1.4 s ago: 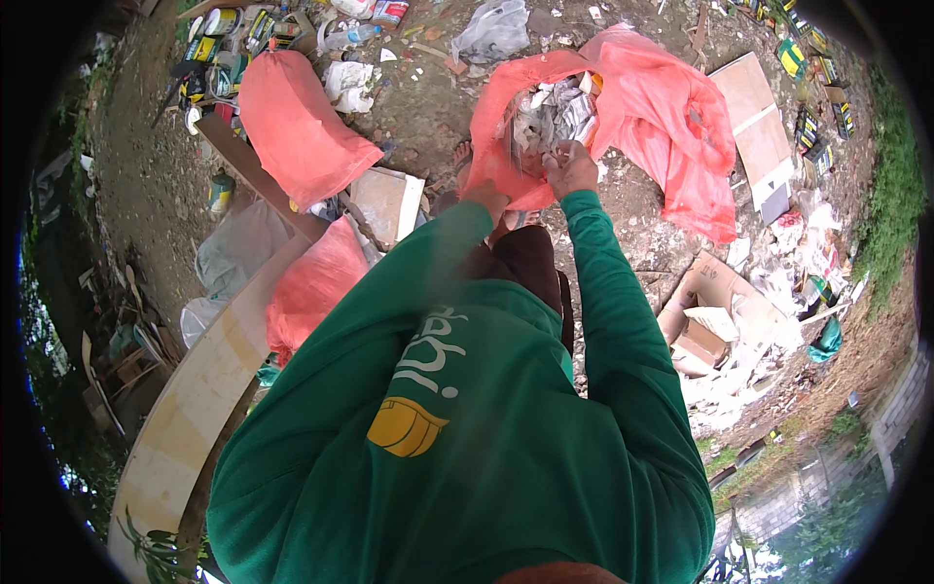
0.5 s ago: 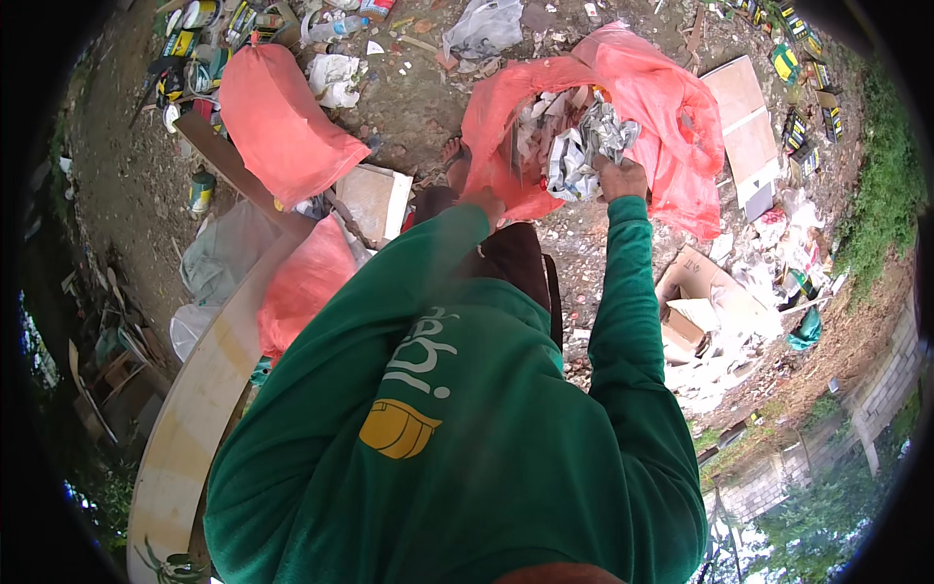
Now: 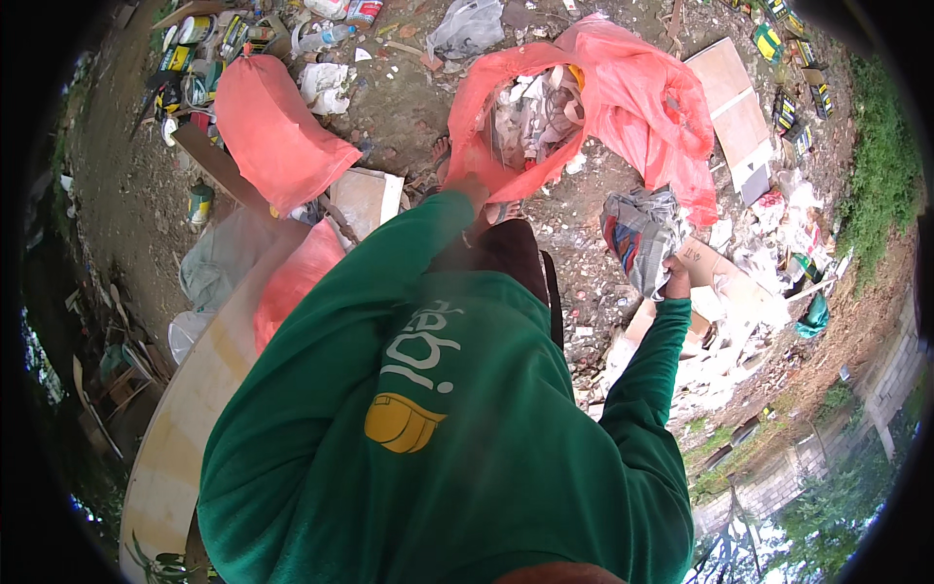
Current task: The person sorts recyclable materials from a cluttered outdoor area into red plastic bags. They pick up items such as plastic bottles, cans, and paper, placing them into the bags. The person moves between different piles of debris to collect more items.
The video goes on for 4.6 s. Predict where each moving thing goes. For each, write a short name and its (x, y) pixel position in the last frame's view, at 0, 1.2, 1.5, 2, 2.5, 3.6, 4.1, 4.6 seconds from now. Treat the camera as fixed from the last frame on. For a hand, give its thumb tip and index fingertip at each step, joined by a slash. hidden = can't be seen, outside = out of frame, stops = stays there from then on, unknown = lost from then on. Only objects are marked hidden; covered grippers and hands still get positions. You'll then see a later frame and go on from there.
crumpled printed paper: (543, 120) (533, 167) (654, 279) hidden hidden hidden hidden hidden
left hand: (473, 208)/(477, 200) (463, 207)/(478, 195) (465, 206)/(481, 202) (466, 204)/(476, 202) (505, 174)/(510, 158) (519, 38)/(510, 29) (540, 62)/(560, 58) (524, 64)/(540, 61)
right hand: (666, 257)/(659, 254) (569, 189)/(566, 181) (674, 311)/(668, 299) (618, 226)/(617, 233) (596, 172)/(596, 180) (589, 169)/(586, 187) (596, 169)/(591, 189) (537, 116)/(560, 103)

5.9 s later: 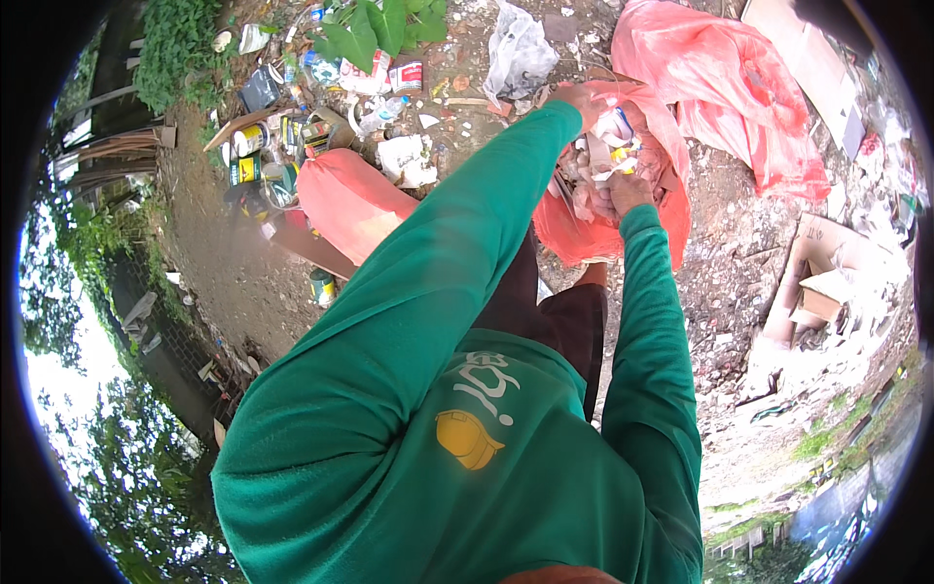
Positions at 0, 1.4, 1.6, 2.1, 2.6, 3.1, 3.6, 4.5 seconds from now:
open red woven sack of scraps: (613, 172) (626, 161) (624, 158) (625, 160) (627, 161) (614, 175) (616, 161) (641, 188)
long flat pale strip: (598, 153) (607, 156) (613, 165) (714, 277) (899, 414) (588, 67) (484, 18) (484, 18)
left hand: (609, 102)/(597, 92) (601, 214)/(597, 186) (581, 188)/(587, 176) (588, 169)/(578, 164) (592, 171)/(588, 169) (607, 175)/(583, 162) (577, 206)/(577, 171) (671, 134)/(692, 126)
right hand: (609, 172)/(602, 182) (591, 215)/(602, 216) (611, 217)/(612, 216) (790, 323)/(776, 331) (884, 447)/(880, 437) (629, 75)/(637, 102) (654, 190)/(680, 191) (709, 225)/(708, 236)

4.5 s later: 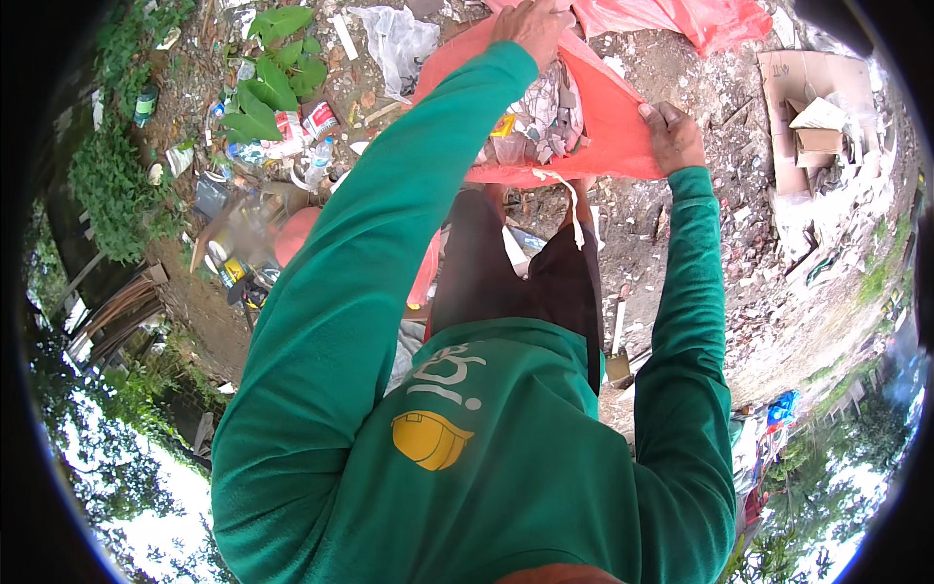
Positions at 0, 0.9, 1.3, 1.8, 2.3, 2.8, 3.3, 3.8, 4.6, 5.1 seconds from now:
open red woven sack of scraps: (552, 109) (528, 119) (533, 113) (504, 98) (508, 92) (513, 100) (523, 93) (507, 101) (527, 84) (503, 81)
left hand: (551, 40)/(567, 20) (561, 50)/(556, 38) (548, 30)/(546, 18) (490, 11)/outside (539, 174)/(547, 159) (444, 146)/(431, 139) (415, 156)/(417, 156) (391, 148)/(398, 146) (384, 113)/(399, 109) (397, 83)/(401, 114)
right hand: (643, 108)/(651, 120) (573, 128)/(570, 106) (559, 159)/(539, 138) (555, 161)/(537, 143) (556, 160)/(544, 137) (559, 151)/(555, 131) (467, 122)/(481, 94) (558, 94)/(580, 91) (420, 98)/(430, 98) (588, 50)/(618, 34)

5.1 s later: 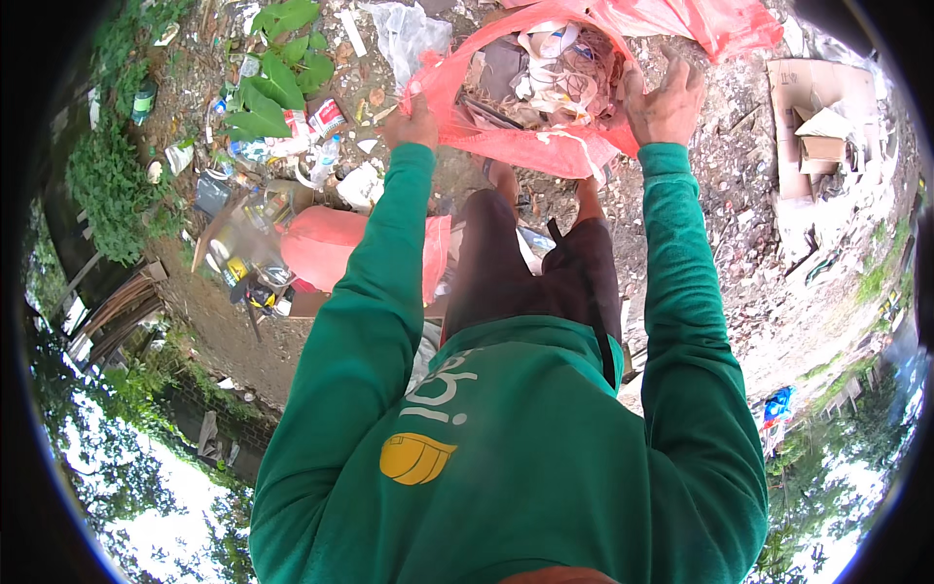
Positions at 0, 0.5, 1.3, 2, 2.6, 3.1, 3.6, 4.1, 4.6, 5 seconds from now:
open red woven sack of scraps: (528, 88) (506, 121) (517, 46) (525, 65) stops
small white paper wad: (629, 75) (629, 75) (629, 75) (625, 73) (718, 54) hidden hidden hidden hidden hidden
left hand: (422, 86)/(423, 117) (410, 129)/(413, 145) (414, 68)/(406, 92) (485, 257)/(464, 256) (487, 254)/(471, 252) (432, 286)/(425, 289) (530, 288)/(520, 281) (599, 269)/(595, 272) (560, 281)/(562, 278) (620, 291)/(618, 291)
right hand: (623, 69)/(654, 56) (602, 137)/(600, 144) (603, 47)/(608, 68) (619, 102)/(613, 91) (711, 65)/(710, 61) (620, 53)/(622, 52) (739, 130)/(747, 139) outside outside (574, 77)/(574, 66)

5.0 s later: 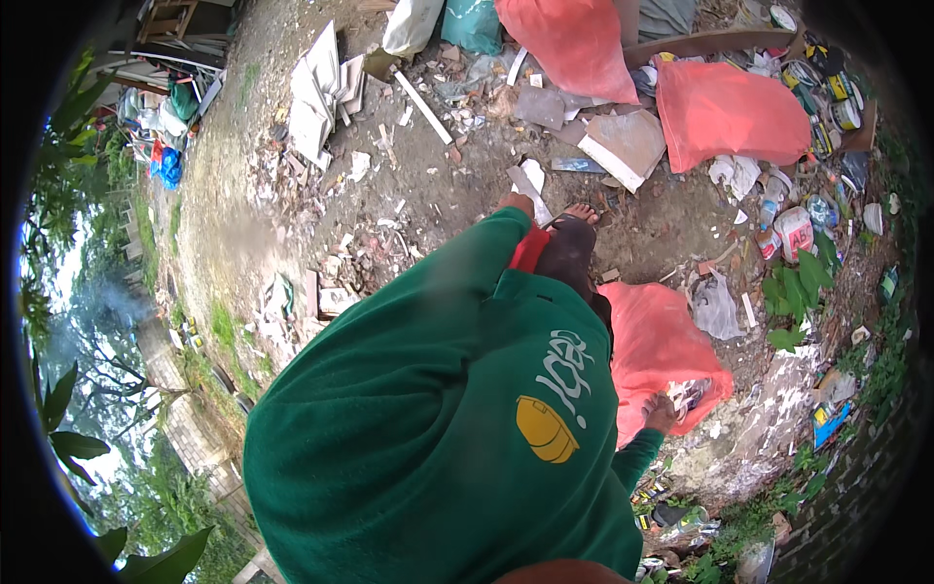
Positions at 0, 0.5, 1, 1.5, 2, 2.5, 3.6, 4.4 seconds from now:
open red woven sack of scraps: (665, 353) (665, 353) (665, 353) (665, 353) (674, 357) (650, 366) (659, 364) (656, 371)
left hand: (529, 217)/(524, 209) (563, 195)/(567, 184) (622, 193)/(618, 181) (649, 258)/(656, 241) (700, 364)/(714, 336) (710, 374)/(733, 364) (722, 394)/(722, 404) (655, 349)/(644, 361)
right hand: (661, 394)/(659, 393) (577, 404)/(573, 402) (479, 355)/(473, 349) (613, 399)/(600, 393) (641, 383)/(635, 372) (584, 414)/(571, 410) (600, 398)/(591, 372) (596, 422)/(594, 404)

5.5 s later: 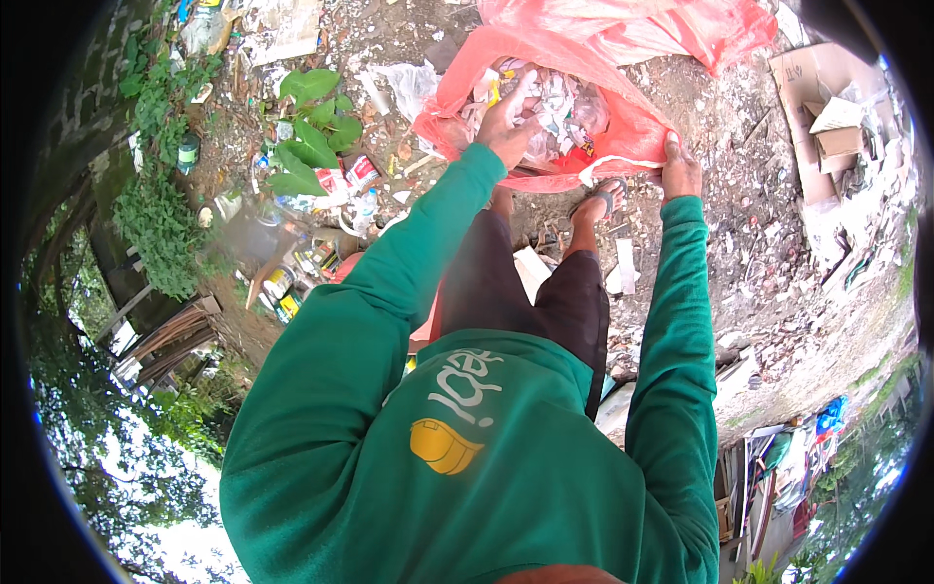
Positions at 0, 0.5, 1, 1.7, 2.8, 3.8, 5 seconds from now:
open red woven sack of scraps: (537, 111) (542, 117) (542, 96) (532, 104) (576, 96) (548, 104) (542, 124)
left hand: (544, 121)/(540, 81) (454, 169)/(432, 143) (319, 327)/(295, 335) (593, 118)/(605, 96) (598, 121)/(600, 118) (579, 138)/(578, 135) (550, 163)/(556, 134)
right hand: (671, 134)/(658, 145) (657, 140)/(652, 152) (647, 94)/(655, 105) (664, 123)/(669, 121) (684, 114)/(686, 119) (690, 141)/(686, 155) (626, 125)/(623, 104)

